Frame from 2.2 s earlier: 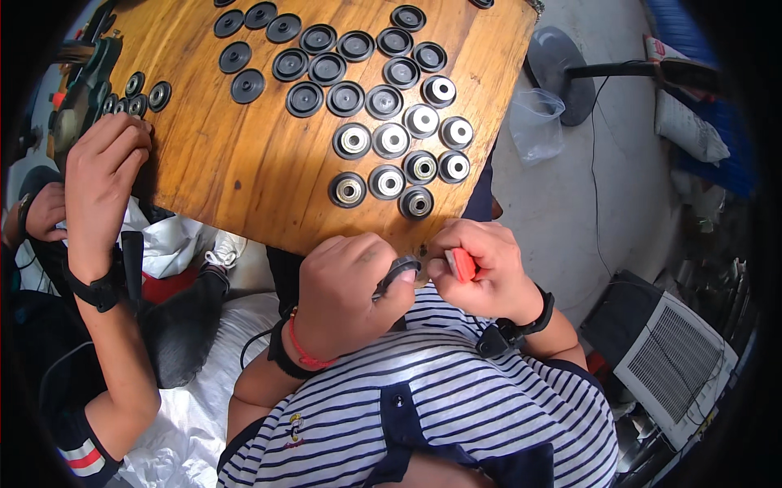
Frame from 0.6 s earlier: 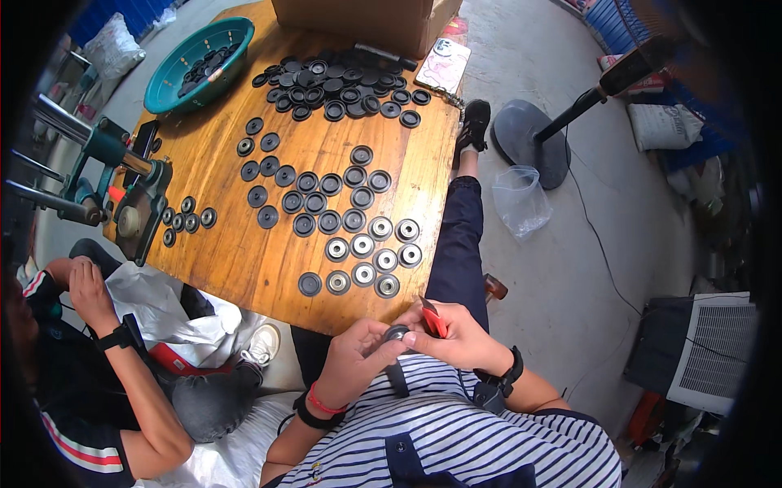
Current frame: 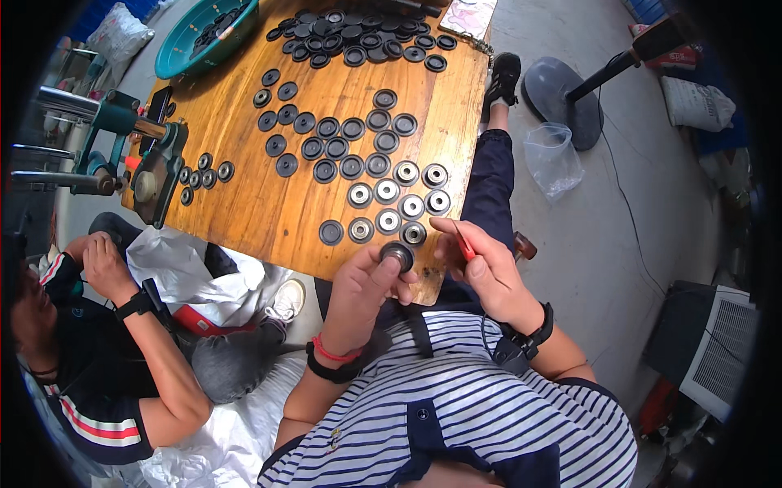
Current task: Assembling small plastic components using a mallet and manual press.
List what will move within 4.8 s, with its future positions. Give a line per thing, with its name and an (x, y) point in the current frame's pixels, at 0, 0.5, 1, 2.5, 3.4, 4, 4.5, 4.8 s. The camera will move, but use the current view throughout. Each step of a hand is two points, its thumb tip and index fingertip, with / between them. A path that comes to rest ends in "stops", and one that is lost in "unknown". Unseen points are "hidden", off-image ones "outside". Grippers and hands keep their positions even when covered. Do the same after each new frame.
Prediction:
red utility knife: (464, 245) (446, 282) (450, 254) (467, 282) (468, 168) (494, 139) (410, 84) (410, 84)
black plastic wheel with bearing: (396, 257) (415, 267) (415, 280) (417, 305) (299, 210) (295, 200) stops
left hand: (394, 262)/(405, 261) (406, 266)/(418, 271) (409, 278)/(417, 286) (421, 307)/(419, 317) (303, 211)/(298, 224) (349, 347)/(369, 330) (396, 290)/(459, 279) (423, 260)/(414, 239)
right hand: (450, 270)/(433, 232) (423, 304)/(439, 268) (426, 278)/(443, 252) (449, 297)/(457, 272) (451, 178)/(454, 165) (487, 119)/(485, 113) (500, 179)/(499, 169) (431, 226)/(429, 227)

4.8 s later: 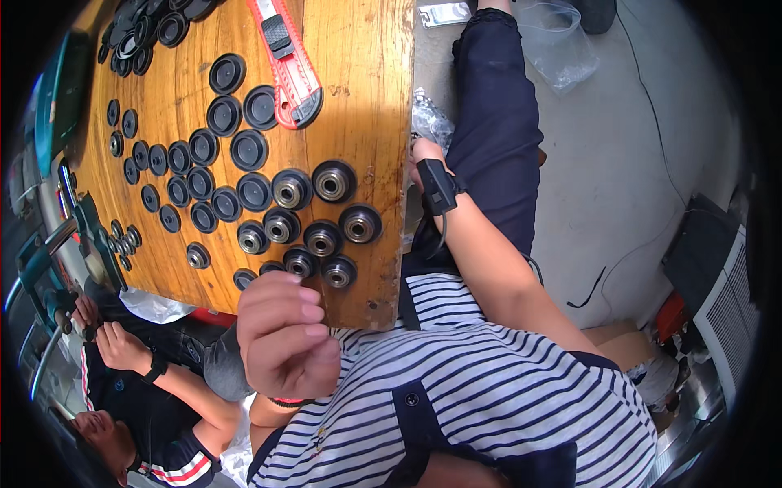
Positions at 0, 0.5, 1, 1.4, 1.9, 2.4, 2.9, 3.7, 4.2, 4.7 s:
handful of metal bearings: hidden hidden hidden hidden (332, 310) (195, 322) (178, 245) (189, 292) (207, 317) (284, 318)
cluster of black plastic discs: (220, 161) (220, 161) (220, 161) (220, 161) (220, 161) (216, 173) (207, 185) (199, 206) (208, 195) (208, 195)
left hand: (330, 368)/(308, 350) (311, 333)/(266, 308) (231, 335)/(213, 321) (299, 308)/(275, 279) (297, 278)/(353, 258) (173, 300)/(167, 292) (151, 238)/(154, 210) (174, 286)/(164, 267) (184, 305)/(180, 261) (253, 302)/(289, 255)
right hand: (398, 146)/(397, 146) (386, 154)/(417, 138) (397, 139)/(396, 142) (395, 113)/(388, 115) (355, 323)/(305, 315) (216, 184)/(172, 109) (224, 232)/(174, 167) (182, 226)/(144, 171) (206, 311)/(167, 297) (301, 245)/(273, 207)

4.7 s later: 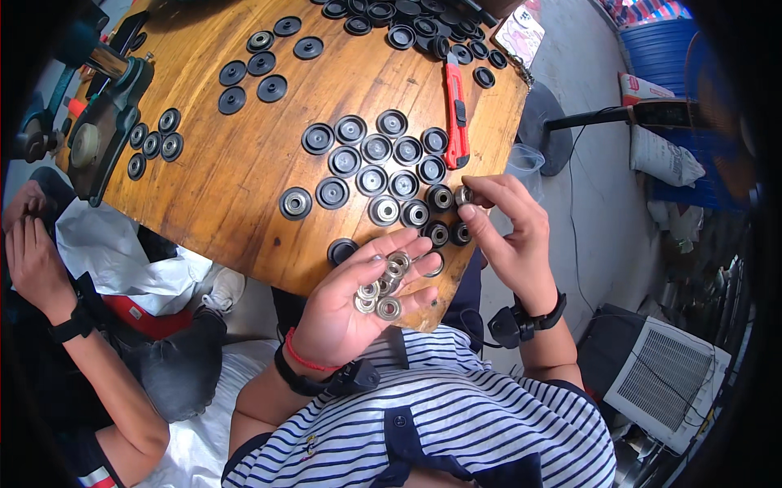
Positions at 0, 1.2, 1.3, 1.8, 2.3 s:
handful of metal bearings: (382, 287) (394, 272) (394, 275) (393, 286) (419, 309)
metal bearing: (463, 195) (431, 169) (431, 169) (431, 169) hidden
metal bearing: hidden (424, 256) (424, 258) (435, 194) (413, 192)
left hand: (373, 257)/(411, 234) (420, 261)/(441, 253) (420, 264)/(438, 260) (420, 287)/(439, 275) (441, 320)/(463, 309)
right hand: (456, 221)/(459, 188) (438, 196)/(439, 158) (439, 217)/(435, 178) (439, 219)/(434, 189) (420, 208)/(414, 180)

